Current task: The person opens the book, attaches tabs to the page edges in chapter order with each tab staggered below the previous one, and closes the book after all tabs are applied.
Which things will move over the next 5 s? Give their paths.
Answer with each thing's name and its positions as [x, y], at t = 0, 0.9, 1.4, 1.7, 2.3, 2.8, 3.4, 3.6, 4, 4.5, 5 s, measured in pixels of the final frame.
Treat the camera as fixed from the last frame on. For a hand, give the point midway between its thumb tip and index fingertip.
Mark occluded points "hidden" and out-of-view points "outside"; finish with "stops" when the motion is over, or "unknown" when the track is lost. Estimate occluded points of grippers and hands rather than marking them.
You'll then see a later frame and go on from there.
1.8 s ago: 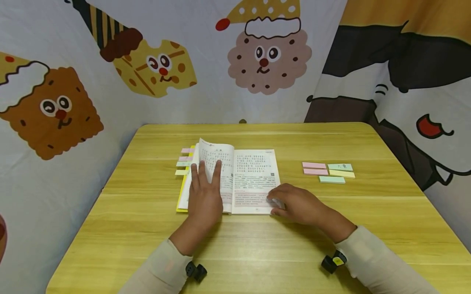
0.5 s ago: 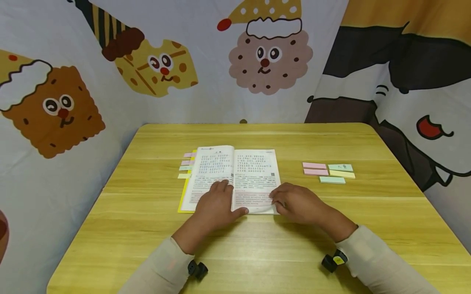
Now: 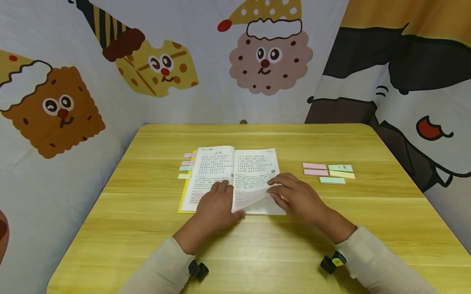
left hand: [238, 202] [222, 176] [233, 190] [234, 194] [243, 205] [240, 199] [223, 175] [222, 175] [226, 182] [230, 192] [234, 195]
right hand: [272, 196] [271, 207] [273, 211] [273, 211] [274, 200] [272, 194] [271, 198] [272, 200] [272, 202] [283, 193] [306, 177]

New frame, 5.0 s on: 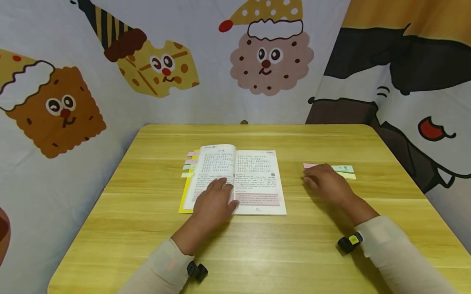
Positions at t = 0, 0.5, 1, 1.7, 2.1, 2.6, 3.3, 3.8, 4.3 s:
green sticky tab with writing: [341, 168] hidden hidden [337, 168] [337, 168] [337, 167] [317, 167] [299, 173] [292, 178]
right hand: [306, 178] [320, 173] [335, 166] [340, 167] [340, 168] [341, 167] [314, 166] [296, 173] [289, 179]

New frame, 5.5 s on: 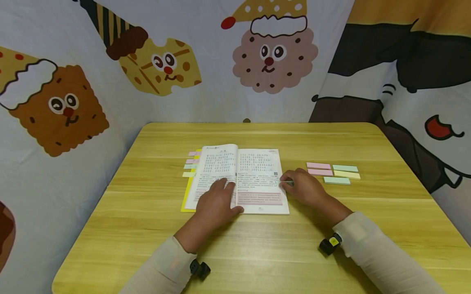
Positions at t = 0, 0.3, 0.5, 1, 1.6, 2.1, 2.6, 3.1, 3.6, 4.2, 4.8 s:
yellow paperback book: [236, 180] [236, 180] [236, 180] [236, 180] [236, 180] [236, 180] [230, 180] [240, 175] [249, 172] [252, 177] [254, 180]
right hand: [283, 184] [283, 184] [283, 184] [281, 186] [281, 200] [284, 214] [280, 218] [278, 218] [279, 219] [279, 219] [282, 223]

